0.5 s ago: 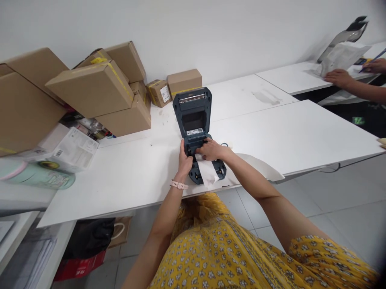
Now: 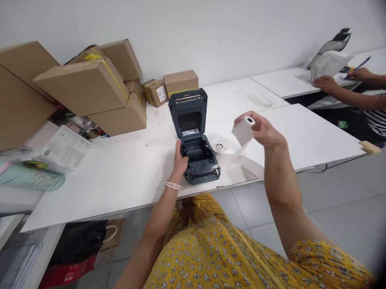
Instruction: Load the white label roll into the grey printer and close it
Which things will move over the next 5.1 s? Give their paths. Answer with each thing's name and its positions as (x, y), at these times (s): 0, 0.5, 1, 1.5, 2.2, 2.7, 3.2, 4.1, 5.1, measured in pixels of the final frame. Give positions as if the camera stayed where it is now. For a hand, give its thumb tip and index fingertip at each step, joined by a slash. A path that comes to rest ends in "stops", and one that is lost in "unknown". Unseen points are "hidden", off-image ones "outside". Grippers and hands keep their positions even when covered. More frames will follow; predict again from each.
wide white label roll: (220, 150) (220, 150) (220, 150) (220, 150) (204, 151) (191, 151) (189, 153) (196, 153) (192, 153)
narrow white label roll: (244, 130) (262, 149) (213, 138) stops
left hand: (188, 157)/(180, 140) (187, 160)/(182, 140) (187, 160)/(182, 140) (187, 159)/(182, 140) (188, 158)/(179, 140) (188, 158)/(180, 140) (188, 158)/(178, 141) (196, 152)/(194, 146) (219, 198)/(215, 172)
right hand: (245, 135)/(240, 123) (261, 144)/(260, 142) (214, 144)/(207, 138) (229, 154)/(211, 144) unknown

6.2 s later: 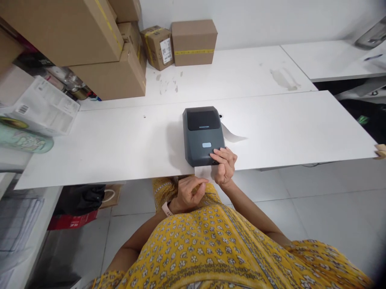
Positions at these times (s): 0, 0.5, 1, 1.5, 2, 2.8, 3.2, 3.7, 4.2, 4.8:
left hand: (204, 185)/(209, 184) (196, 174)/(199, 174) (211, 176)/(208, 180) (188, 167)/(189, 176) (191, 165)/(184, 148) (185, 165)/(176, 149) (186, 165)/(179, 150) unknown
right hand: (221, 166)/(210, 155) (221, 166)/(213, 154) (226, 163)/(213, 154) (206, 152)/(206, 148) (214, 151)/(207, 146) (233, 153)/(232, 140) (233, 152)/(228, 140) (232, 153)/(226, 140) (232, 147)/(223, 137) (233, 146)/(222, 140)

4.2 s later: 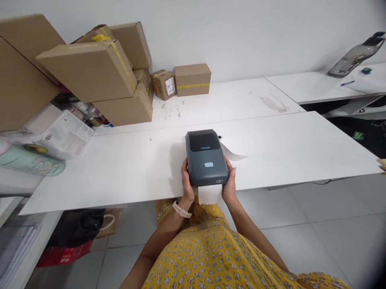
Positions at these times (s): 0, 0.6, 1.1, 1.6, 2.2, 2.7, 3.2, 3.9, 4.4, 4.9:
grey label printer: (206, 157) (206, 157) (206, 157) (207, 149) (204, 144) stops
wide white label roll: hidden hidden hidden (203, 153) (203, 153) (202, 153) (202, 151) (236, 168) (231, 159) (231, 159)
left hand: (183, 171)/(186, 158) (185, 174)/(186, 162) (185, 174)/(186, 162) (187, 171)/(180, 159) (188, 171)/(186, 161) (188, 171)/(187, 162) (188, 171)/(188, 162) (188, 167)/(185, 158) (196, 157)/(184, 138) (191, 159)/(182, 140)
right hand: (234, 166)/(224, 156) (234, 165)/(223, 159) (234, 167)/(224, 158) (237, 142)/(227, 123) (217, 111)/(220, 99) (202, 155)/(196, 143) (206, 160)/(193, 146) (231, 175)/(234, 158) (242, 144)/(238, 138) (222, 133)/(220, 134)

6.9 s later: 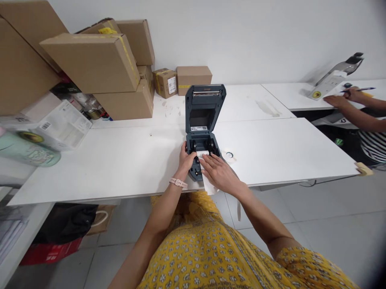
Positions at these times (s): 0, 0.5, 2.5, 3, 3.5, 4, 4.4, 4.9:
grey label printer: (203, 140) (203, 140) (203, 140) (203, 140) (203, 140) (203, 140) (211, 151) (207, 144)
right hand: (202, 170)/(198, 160) (203, 177)/(200, 166) (219, 166)/(212, 160) (220, 165)/(213, 162) (222, 166)/(211, 162) (208, 166)/(206, 163) (224, 172)/(233, 153) (221, 113)/(228, 95)

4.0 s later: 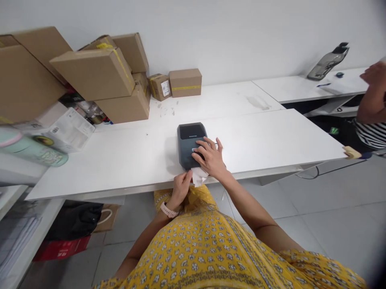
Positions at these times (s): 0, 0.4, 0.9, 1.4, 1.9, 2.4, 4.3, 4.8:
grey label printer: (192, 145) (195, 140) (191, 134) (187, 133) stops
wide white label roll: (217, 147) (217, 147) (217, 147) (217, 147) (217, 147) (217, 147) hidden (191, 136)
narrow white label roll: (193, 147) (193, 147) (193, 147) (193, 147) (192, 146) (202, 130) (207, 130) (207, 130)
left hand: (192, 170)/(188, 182) (182, 157)/(180, 148) (181, 144)/(177, 138) (186, 146)/(179, 136) (182, 148)/(178, 131) stops
right hand: (193, 154)/(193, 152) (206, 158)/(214, 141) (200, 106)/(206, 90) (194, 118)/(188, 115) (194, 147)/(186, 146) (204, 136)/(195, 125) unknown

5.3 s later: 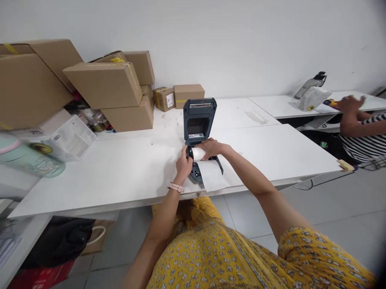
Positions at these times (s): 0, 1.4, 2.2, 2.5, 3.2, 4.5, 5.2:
grey label printer: (201, 143) (208, 146) (206, 156) (205, 155) (205, 155) (205, 155) (206, 148)
left hand: (190, 159)/(187, 146) (225, 187)/(216, 165) (213, 207)/(214, 203) (203, 198)/(199, 207) (213, 188)/(210, 194) (193, 178)/(187, 163) (189, 149)/(180, 140)
right hand: (203, 161)/(195, 149) (224, 113)/(212, 109) (216, 149)/(207, 151) (207, 153)/(203, 143) (214, 156)/(210, 146) (225, 161)/(220, 152) (222, 124)/(220, 108)

